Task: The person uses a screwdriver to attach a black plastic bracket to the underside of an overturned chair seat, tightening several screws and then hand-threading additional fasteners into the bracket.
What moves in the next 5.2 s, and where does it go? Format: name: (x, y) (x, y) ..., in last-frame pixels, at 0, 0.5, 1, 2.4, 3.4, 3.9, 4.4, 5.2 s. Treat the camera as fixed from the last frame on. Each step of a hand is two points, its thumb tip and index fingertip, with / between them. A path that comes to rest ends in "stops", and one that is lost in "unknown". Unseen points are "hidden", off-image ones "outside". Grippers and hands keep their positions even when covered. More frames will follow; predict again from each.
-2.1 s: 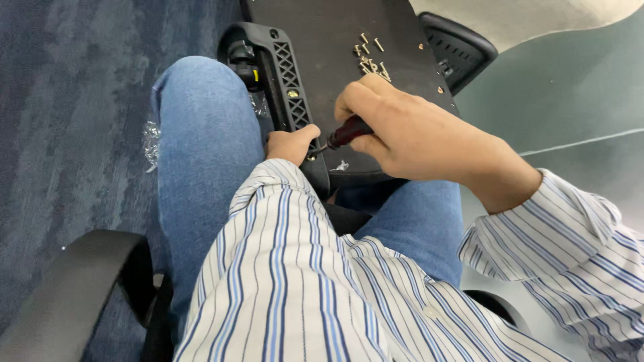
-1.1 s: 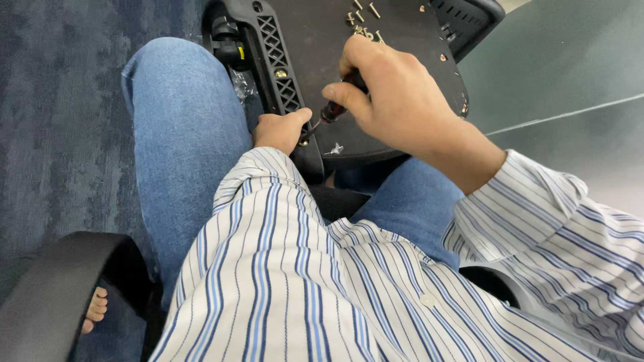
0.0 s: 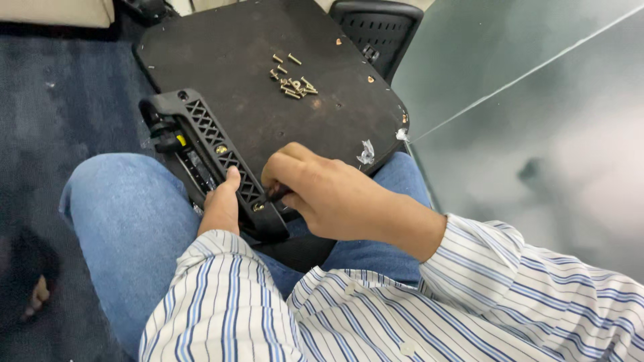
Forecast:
red and black screwdriver: (277, 194) hidden hidden (264, 176) (253, 180) (276, 173) (315, 130) (332, 158)
black plastic lattice bracket: (220, 153) (223, 153) (223, 154) (226, 143) (220, 144) (224, 142) (212, 142) (220, 150)
left hand: (235, 165)/(230, 178) (239, 169)/(236, 182) (239, 168)/(232, 185) (247, 161)/(239, 178) (245, 158)/(238, 179) (248, 158)/(238, 182) (253, 182)/(223, 189) (261, 190)/(238, 198)
right hand: (285, 206)/(271, 185) (278, 187)/(287, 167) (278, 181)/(294, 164) (282, 176)/(263, 163) (270, 180)/(254, 168) (280, 159)/(295, 147) (354, 116)/(347, 129) (343, 178)/(332, 174)

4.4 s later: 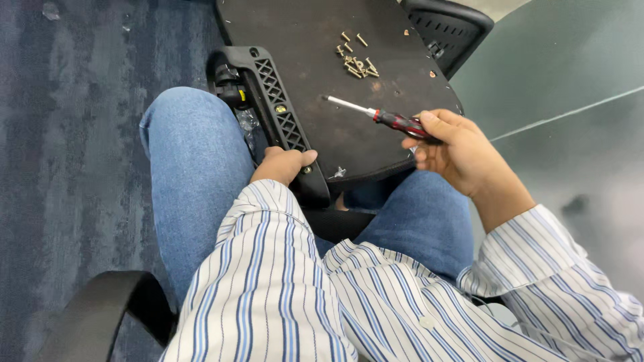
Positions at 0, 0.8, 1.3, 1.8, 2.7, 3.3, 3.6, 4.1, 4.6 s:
red and black screwdriver: (385, 119) (392, 149) (382, 157) (379, 159) (323, 150) (325, 150) (340, 135) (406, 111) (431, 127)
overturned black chair seat: (340, 72) (340, 72) (340, 72) (340, 72) (340, 72) (340, 72) (340, 72) (331, 93) (339, 83)
black plastic lattice bracket: (280, 113) (287, 122) (285, 122) (281, 129) (281, 148) (283, 146) (281, 148) (272, 153) (297, 158)
left hand: (309, 157)/(277, 159) (317, 166)/(289, 170) (315, 160)/(282, 165) (304, 145)/(265, 126) (280, 113)/(238, 111) (285, 120)/(241, 101) (275, 123)/(243, 110) (255, 122)/(229, 112) (277, 137)/(245, 139)
right hand: (428, 112)/(416, 124) (399, 170)/(388, 165) (394, 179)/(388, 173) (390, 187)/(381, 173) (339, 173)/(334, 163) (338, 172)/(334, 161) (352, 162)/(344, 146) (398, 145)/(406, 125) (417, 156)/(431, 141)

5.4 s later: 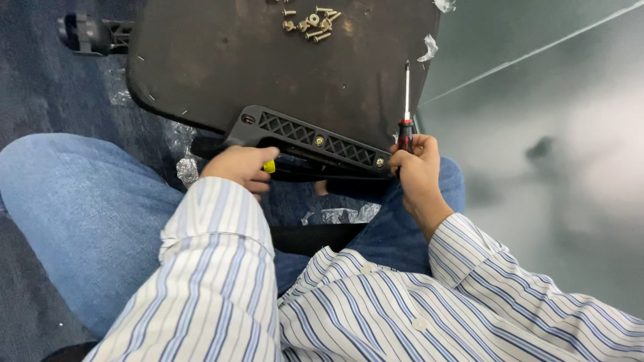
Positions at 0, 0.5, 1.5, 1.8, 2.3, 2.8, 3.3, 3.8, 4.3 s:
red and black screwdriver: (406, 126) (334, 81) (285, 64) (331, 127) (384, 101) (379, 94) (381, 131) (376, 145) (370, 147)
overturned black chair seat: (287, 42) (282, 44) (279, 61) (275, 67) (275, 47) (293, 47) (271, 44) (272, 45) (270, 49)
black plastic lattice bracket: (317, 142) (316, 156) (320, 176) (304, 164) (316, 147) (324, 143) (314, 140) (332, 124) (342, 123)
brass screw: hidden hidden hidden (303, 130) (361, 108) (359, 120) (356, 134) (352, 150) (346, 151)
left hand: (278, 154)/(265, 160) (228, 133)/(191, 139) (222, 137)/(207, 145) (224, 140)/(204, 151) (225, 126)/(202, 133) (235, 130)/(203, 138) (209, 102)/(183, 125) (211, 116)/(216, 136) (236, 120)/(241, 132)
right hand: (393, 160)/(406, 140) (314, 95)/(325, 97) (267, 87)/(269, 79) (308, 134)/(310, 130) (366, 115)/(372, 114) (370, 108)/(374, 113) (364, 136)/(363, 134) (359, 149)/(359, 150) (352, 154)/(353, 150)

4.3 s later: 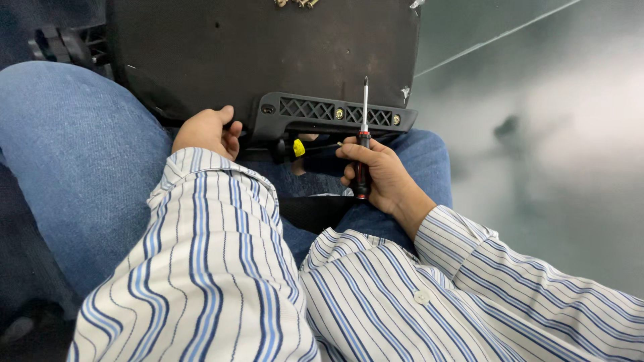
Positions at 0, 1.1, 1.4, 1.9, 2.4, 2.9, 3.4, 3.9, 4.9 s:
red and black screwdriver: (363, 140) (312, 115) (316, 120) (325, 126) (322, 129) (321, 131) (317, 129) (300, 105) (319, 120)
brass screw: (340, 144) (287, 126) (293, 131) (300, 136) (298, 137) (299, 140) (295, 139) (279, 115) (274, 109)
left hand: (226, 110)/(231, 123) (255, 112)/(195, 132) (257, 110)/(198, 124) (264, 150)/(211, 84) (261, 138)/(212, 78) (252, 130)/(250, 125) (258, 136)/(254, 125) (256, 127)/(255, 125) (268, 146)/(248, 114)
right hand: (346, 147)/(347, 143) (291, 128)/(291, 125) (298, 132)/(298, 130) (307, 137)/(308, 134) (304, 139)/(303, 138) (303, 140)/(303, 138) (299, 140)/(300, 138) (284, 120)/(285, 118) (315, 137)/(313, 122)

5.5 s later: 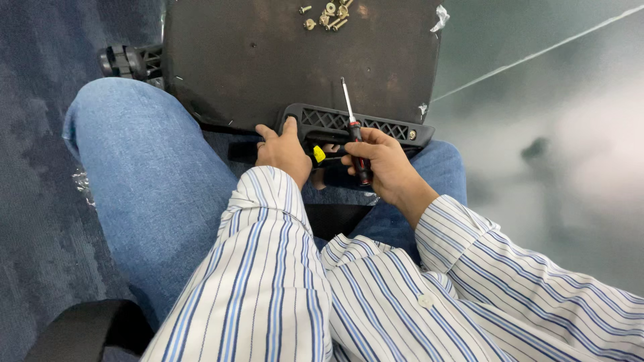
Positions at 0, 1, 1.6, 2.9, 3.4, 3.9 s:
red and black screwdriver: (355, 131) (340, 132) (330, 122) stops
black plastic lattice bracket: (350, 125) (330, 125) (320, 126) (337, 133) (335, 137) (333, 139)
left hand: (300, 159)/(288, 120) (301, 163)/(296, 125) (321, 152)/(293, 121) (307, 153)/(285, 119) (301, 157)/(288, 123) (312, 153)/(286, 121)
right hand: (350, 145)/(347, 136) (351, 143)/(344, 122) (342, 131)/(329, 116) (345, 118)/(329, 108) (347, 126)/(330, 114) (346, 126)/(329, 113)

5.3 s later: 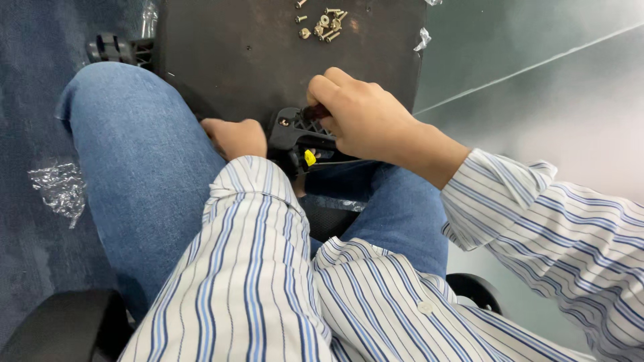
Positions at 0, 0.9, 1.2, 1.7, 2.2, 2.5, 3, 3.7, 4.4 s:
red and black screwdriver: (313, 113) (335, 111) (327, 101) (325, 100) (319, 100) (319, 106) (325, 99) (312, 100) (305, 98)
left hand: (242, 128)/(227, 120) (233, 108)/(221, 131) (233, 113)/(220, 139) (236, 116)/(216, 143) (239, 122)/(215, 146) (239, 122)/(217, 146) (237, 124)/(221, 146) (238, 125)/(219, 143) (242, 125)/(219, 140)
right hand: (327, 125)/(322, 105) (335, 124)/(342, 94) (339, 90)/(358, 82) (326, 99)/(339, 73) (323, 111)/(314, 81) (320, 97)/(345, 86) (323, 110)/(325, 82) (305, 110)/(315, 82) (295, 109)/(316, 92)

